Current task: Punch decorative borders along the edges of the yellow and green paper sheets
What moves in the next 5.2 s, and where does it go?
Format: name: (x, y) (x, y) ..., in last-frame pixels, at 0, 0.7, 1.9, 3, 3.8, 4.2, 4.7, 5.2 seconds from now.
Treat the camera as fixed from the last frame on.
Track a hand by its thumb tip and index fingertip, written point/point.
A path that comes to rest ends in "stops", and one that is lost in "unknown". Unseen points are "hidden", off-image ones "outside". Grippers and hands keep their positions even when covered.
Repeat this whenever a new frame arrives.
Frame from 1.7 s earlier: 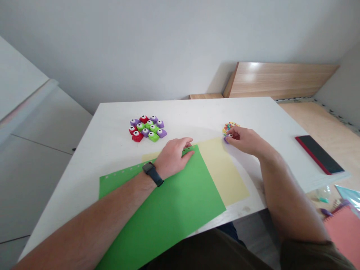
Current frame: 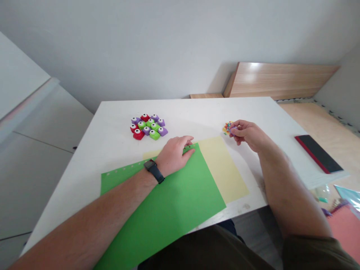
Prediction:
green paper sheet: (165, 200) (165, 200) (165, 200) (165, 200) (167, 198) (166, 197) (178, 188) (190, 184)
purple craft punch: (233, 131) (237, 125) (234, 128) (212, 140) (216, 137) (214, 137) (216, 134) (220, 130)
left hand: (193, 151)/(194, 141) (193, 151)/(194, 140) (193, 151)/(194, 140) (192, 149)/(193, 141) (194, 149)/(195, 145) (194, 147)/(195, 148) (177, 130)/(174, 132) (170, 134)/(166, 136)
right hand: (228, 131)/(232, 129) (238, 118)/(233, 127) (236, 122)/(230, 128) (210, 145)/(208, 139) (214, 141)/(212, 135) (211, 141)/(210, 136) (215, 137)/(211, 131) (217, 134)/(217, 127)

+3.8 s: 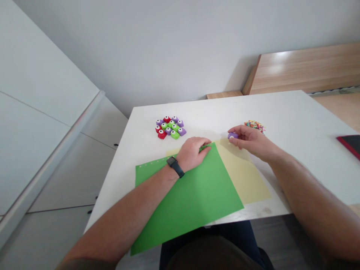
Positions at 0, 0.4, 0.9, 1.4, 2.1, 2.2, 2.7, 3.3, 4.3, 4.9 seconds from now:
green paper sheet: (186, 191) (185, 190) (195, 183) (207, 181) (218, 196) (218, 195) (219, 199) (218, 199) (216, 202) (216, 201)
purple craft punch: (232, 136) (233, 138) (239, 137) (242, 133) (231, 136) (227, 136) (198, 145) (194, 146) (287, 128) (289, 128)
left hand: (210, 148)/(212, 144) (211, 145)/(211, 147) (195, 130)/(192, 132) (188, 133)/(185, 135) (197, 149)/(192, 145) (197, 150)/(193, 146) stops
right hand: (230, 140)/(228, 134) (228, 140)/(226, 135) (231, 136)/(228, 131) (234, 133)/(234, 126) (230, 138)/(226, 129) (227, 140)/(223, 131) (203, 146)/(197, 135) (200, 148)/(193, 137) (284, 123)/(287, 128) (290, 125)/(290, 129)

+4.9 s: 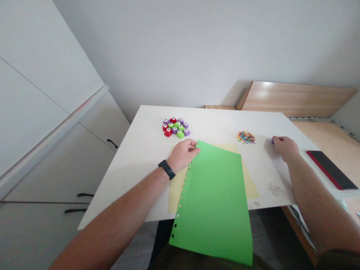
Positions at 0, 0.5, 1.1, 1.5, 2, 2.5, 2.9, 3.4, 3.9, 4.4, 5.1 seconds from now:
purple craft punch: (273, 140) (269, 138) (262, 130) stops
purple craft punch: (187, 132) (187, 132) (187, 132) (188, 131) (202, 128) (205, 137) (204, 137) (204, 139) (204, 139) (202, 140) (202, 141)
right hand: (274, 138)/(274, 142) (271, 135)/(273, 137) (234, 121)/(234, 121) (186, 134)/(185, 129) (201, 130)/(201, 125) (206, 139)/(205, 133) (203, 143)/(201, 132) (202, 144)/(200, 134) (203, 145)/(201, 134) (202, 146)/(199, 135) (201, 146)/(197, 139)

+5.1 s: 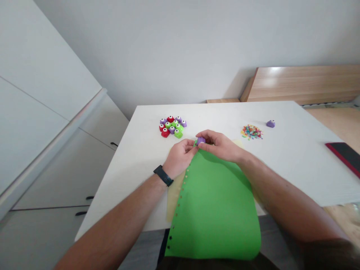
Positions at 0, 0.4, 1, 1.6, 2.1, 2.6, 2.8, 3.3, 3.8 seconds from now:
left hand: (203, 148)/(199, 145) (202, 148)/(199, 146) (203, 149)/(199, 147) (204, 150)/(199, 147) (207, 156)/(200, 147) stops
right hand: (200, 146)/(196, 138) (200, 148)/(196, 141) (200, 149)/(198, 144) stops

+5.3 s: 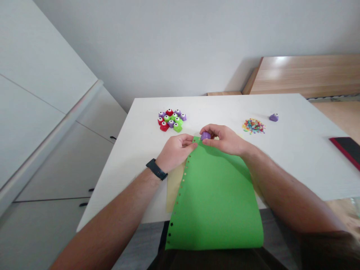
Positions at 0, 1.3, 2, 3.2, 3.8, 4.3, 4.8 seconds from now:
left hand: (202, 144)/(198, 142) (202, 145)/(198, 141) (209, 149)/(203, 140) (201, 147)/(199, 143) (202, 146)/(199, 142) (201, 146)/(199, 142) (206, 149)/(202, 139)

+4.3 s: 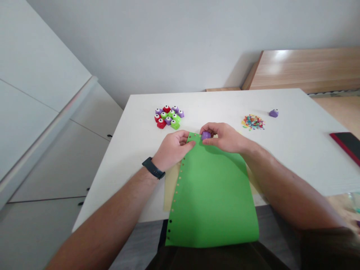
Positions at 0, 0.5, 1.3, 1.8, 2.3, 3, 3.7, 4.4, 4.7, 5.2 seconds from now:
purple craft punch: (206, 136) (205, 136) (205, 136) (206, 135) (211, 126) (227, 118) (236, 114) (232, 120) (231, 123) (228, 122)
left hand: (199, 144)/(197, 139) (204, 146)/(200, 136) (205, 143)/(200, 138) (200, 139)/(197, 141) (199, 138)/(197, 141) (199, 139)/(192, 145) stops
right hand: (204, 143)/(201, 137) (204, 143)/(201, 138) (204, 143)/(201, 138) (204, 142)/(202, 136) (207, 130)/(206, 125) (227, 110)/(225, 119) (229, 118)/(232, 118) (229, 118)/(231, 122) (231, 118)/(231, 122) (228, 118)/(229, 120)

